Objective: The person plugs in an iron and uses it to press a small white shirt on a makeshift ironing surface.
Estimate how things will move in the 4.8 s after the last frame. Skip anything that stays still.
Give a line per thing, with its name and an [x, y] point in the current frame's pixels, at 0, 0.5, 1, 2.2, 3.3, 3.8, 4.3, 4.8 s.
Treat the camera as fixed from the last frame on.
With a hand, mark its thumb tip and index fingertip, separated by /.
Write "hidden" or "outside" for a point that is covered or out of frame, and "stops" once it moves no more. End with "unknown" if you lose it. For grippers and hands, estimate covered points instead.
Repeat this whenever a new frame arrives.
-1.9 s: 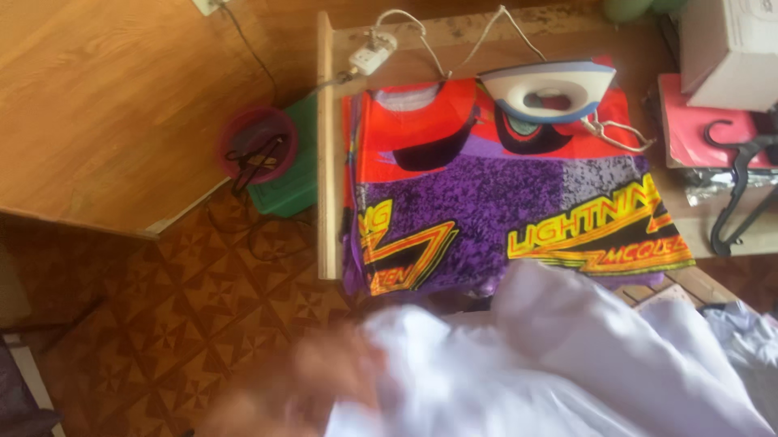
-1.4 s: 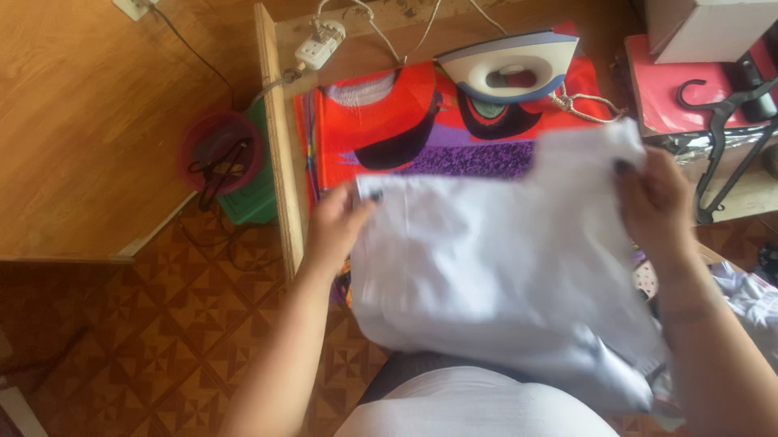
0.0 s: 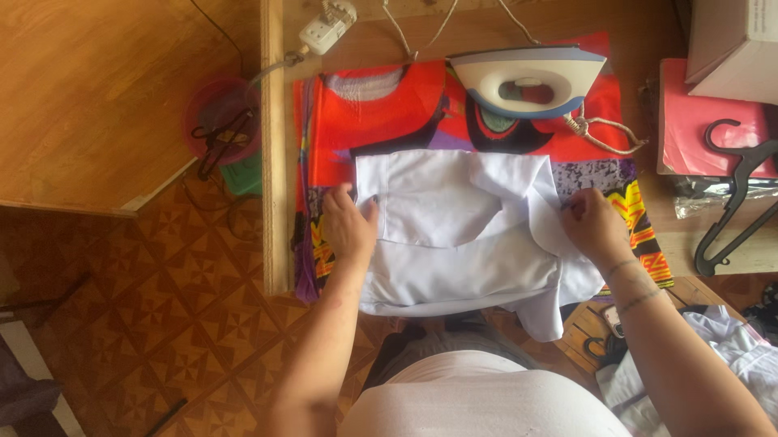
small white shirt: [468, 237] [459, 242] [478, 227] [471, 226] [449, 226] [460, 226] [456, 229] [448, 228]
white and blue iron: [529, 81] [529, 81] [549, 91] [571, 124] [516, 151] [518, 163] [530, 164] [493, 131]
left hand: [370, 198]/[348, 187] [487, 182]/[493, 173] [557, 215]/[540, 157] [574, 250]/[571, 229] [375, 176]/[360, 189] [364, 178]/[358, 190] [364, 176]/[356, 188] [368, 176]/[353, 185]
right hand: [558, 210]/[571, 206] [556, 239]/[548, 228] [559, 139]/[547, 117] [570, 115]/[592, 91] [501, 147]/[516, 133] [507, 163]/[529, 149] [521, 164]/[548, 150] [471, 124]/[500, 109]

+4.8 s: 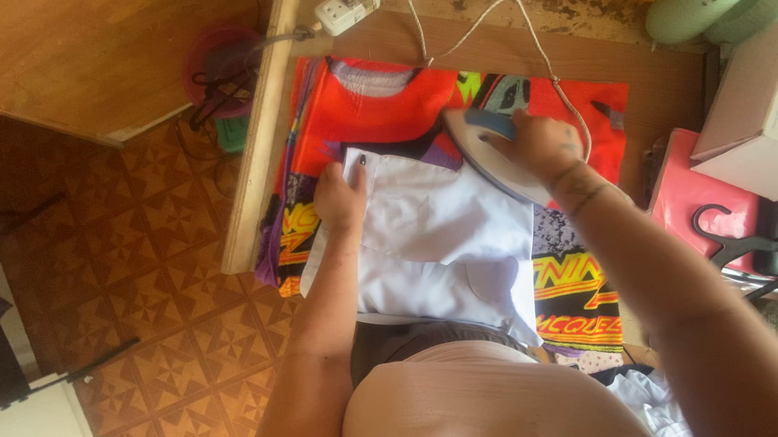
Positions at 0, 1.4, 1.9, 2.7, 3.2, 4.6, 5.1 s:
small white shirt: [432, 239] [444, 227] [443, 228] [443, 229] [441, 226] [439, 229] [446, 230]
white and blue iron: [504, 154] [499, 225] [479, 208] [501, 217] [458, 190] [465, 235] [485, 230]
left hand: [361, 164]/[343, 169] [351, 177]/[340, 191] [352, 178]/[342, 195] [353, 175]/[344, 191] [355, 190]/[343, 201] [350, 194]/[342, 194] [352, 198]/[346, 197]
right hand: [483, 139]/[518, 130] [488, 230]/[520, 216] [468, 206]/[499, 198] [515, 225]/[531, 217] [452, 188]/[476, 177] [464, 247]/[478, 227] [470, 233]/[496, 221]

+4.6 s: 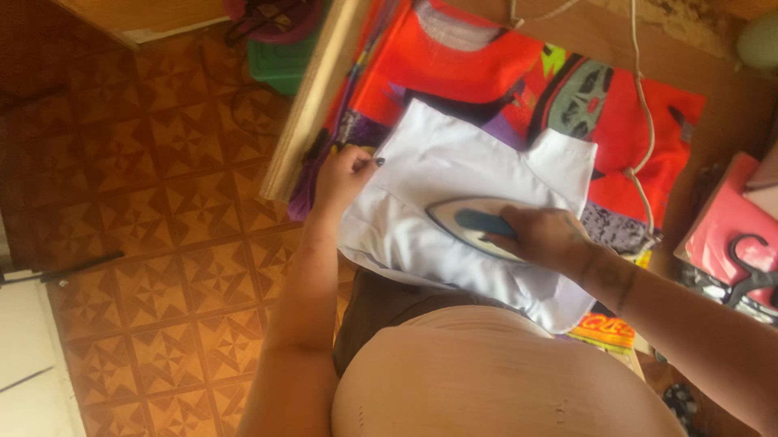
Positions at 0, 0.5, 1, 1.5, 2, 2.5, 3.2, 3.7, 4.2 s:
small white shirt: [464, 216] [471, 219] [449, 225] [458, 221] [468, 226] [454, 225] [454, 207] [457, 212] [459, 213]
white and blue iron: [489, 228] [509, 227] [462, 199] [458, 168] [421, 130] [410, 131] [407, 208] [450, 181] [455, 190]
left hand: [378, 161]/[369, 159] [379, 166]/[373, 164] [388, 153]/[364, 157] [378, 153]/[369, 160] [379, 174]/[369, 180] [369, 175]/[363, 182] [304, 166]/[323, 169] [380, 168]/[355, 172] [374, 174]/[367, 180]
right hand: [486, 239]/[502, 222] [494, 227]/[521, 220] [452, 193]/[484, 192] [449, 159]/[481, 157] [409, 112]/[439, 110] [397, 116]/[429, 110] [392, 206]/[422, 200] [437, 172]/[469, 170] [444, 179]/[475, 178]

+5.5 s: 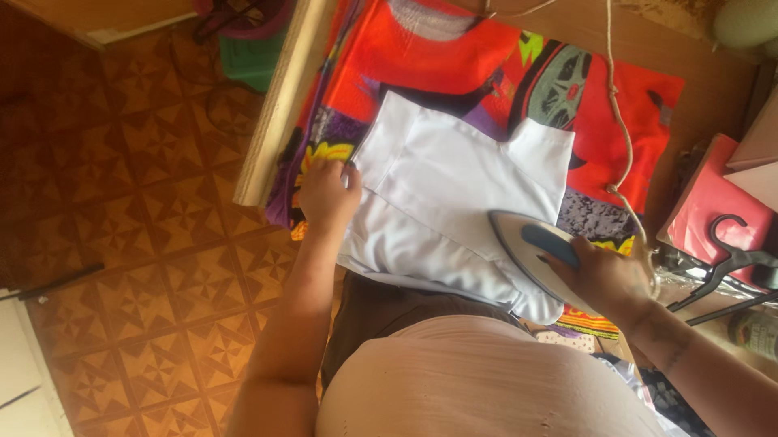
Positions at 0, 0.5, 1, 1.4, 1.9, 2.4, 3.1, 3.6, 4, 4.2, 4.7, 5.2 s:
small white shirt: [452, 209] [444, 211] [447, 211] [444, 210] [438, 208] [441, 207] [439, 202] [433, 203] stops
white and blue iron: [550, 257] [474, 197] [446, 150] [445, 152] [515, 200] [549, 193] [607, 176] [501, 123] [521, 140] [507, 141] [456, 164] [504, 267]
left hand: [352, 165]/[344, 173] [363, 136]/[349, 146] [362, 142]/[352, 143] [361, 141]/[352, 144] [359, 137]/[351, 144] [357, 131]/[348, 138] [352, 136]/[343, 143] [352, 133]/[342, 139] stops
right hand: [544, 261]/[574, 256] [463, 190]/[495, 190] [434, 141]/[464, 137] [433, 136]/[461, 133] [512, 201]/[544, 194] [545, 191]/[576, 181] [607, 172]/[641, 158] [498, 109]/[524, 103] [512, 121]/[548, 120] [503, 131]/[535, 131] [453, 166]/[481, 158] [499, 272]/[531, 269]

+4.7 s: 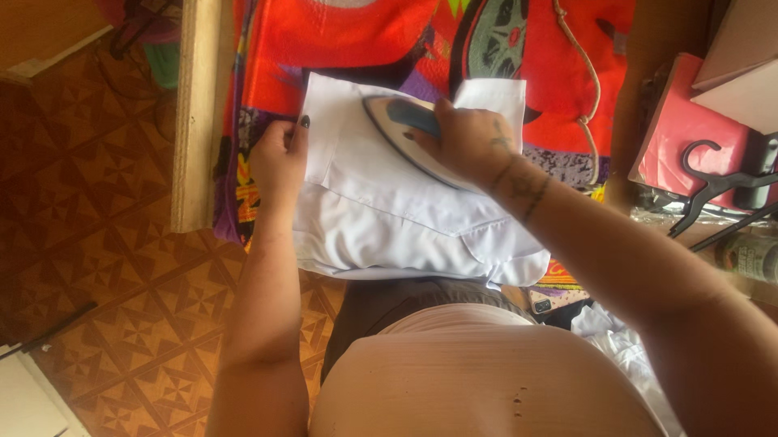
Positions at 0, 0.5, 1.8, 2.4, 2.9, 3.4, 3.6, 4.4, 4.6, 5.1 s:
small white shirt: [407, 180] [409, 181] [425, 186] [427, 188] [433, 190] [433, 190] [433, 190] [433, 190] [433, 186] [414, 172]
white and blue iron: [419, 136] [485, 236] [402, 130] [355, 106] [321, 152] [583, 164] [677, 74] outside stops
left hand: [307, 121]/[299, 131] [302, 124]/[296, 131] [308, 151]/[299, 146] [306, 162]/[293, 150] [254, 169]/[254, 167] [390, 165]/[366, 123] [399, 172]/[369, 127] [347, 197]/[324, 171] [341, 191]/[327, 172] [477, 183]/[470, 153]
right hand: [416, 139]/[445, 124] [486, 240]/[520, 231] [399, 110]/[435, 109] [351, 73]/[388, 74] [319, 143]/[351, 134] [555, 146]/[573, 138] [685, 45]/[688, 44] [578, 96]/[599, 63] [546, 157]/[559, 164] [474, 196]/[478, 181]

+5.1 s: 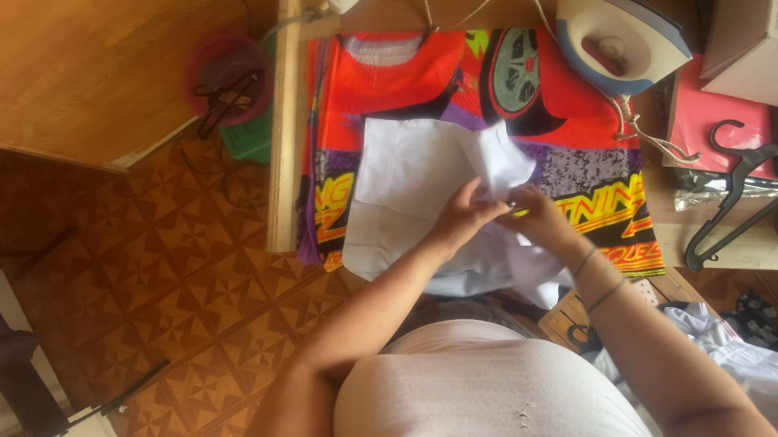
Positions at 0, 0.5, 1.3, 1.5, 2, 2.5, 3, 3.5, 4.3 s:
small white shirt: [444, 206] [387, 243] [437, 312] [440, 219] [432, 200] [442, 212] [437, 202] stops
white and blue iron: [620, 42] [620, 42] [620, 42] [620, 42] [620, 42] [620, 42] [607, 38] [525, 65] [505, 82]
left hand: [500, 207]/[491, 184] [346, 217]/[353, 208] [314, 293]/[339, 278] [365, 149]/[377, 160] [370, 169]/[360, 161] [361, 151]/[343, 145] [423, 168]/[413, 146] stops
right hand: [499, 220]/[501, 207] [433, 171]/[414, 140] [598, 285]/[571, 261] [606, 181]/[590, 163] [545, 182]/[536, 184] [564, 139]/[583, 131] [577, 80]/[587, 62] [532, 76]/[543, 64] [520, 94]/[537, 77]

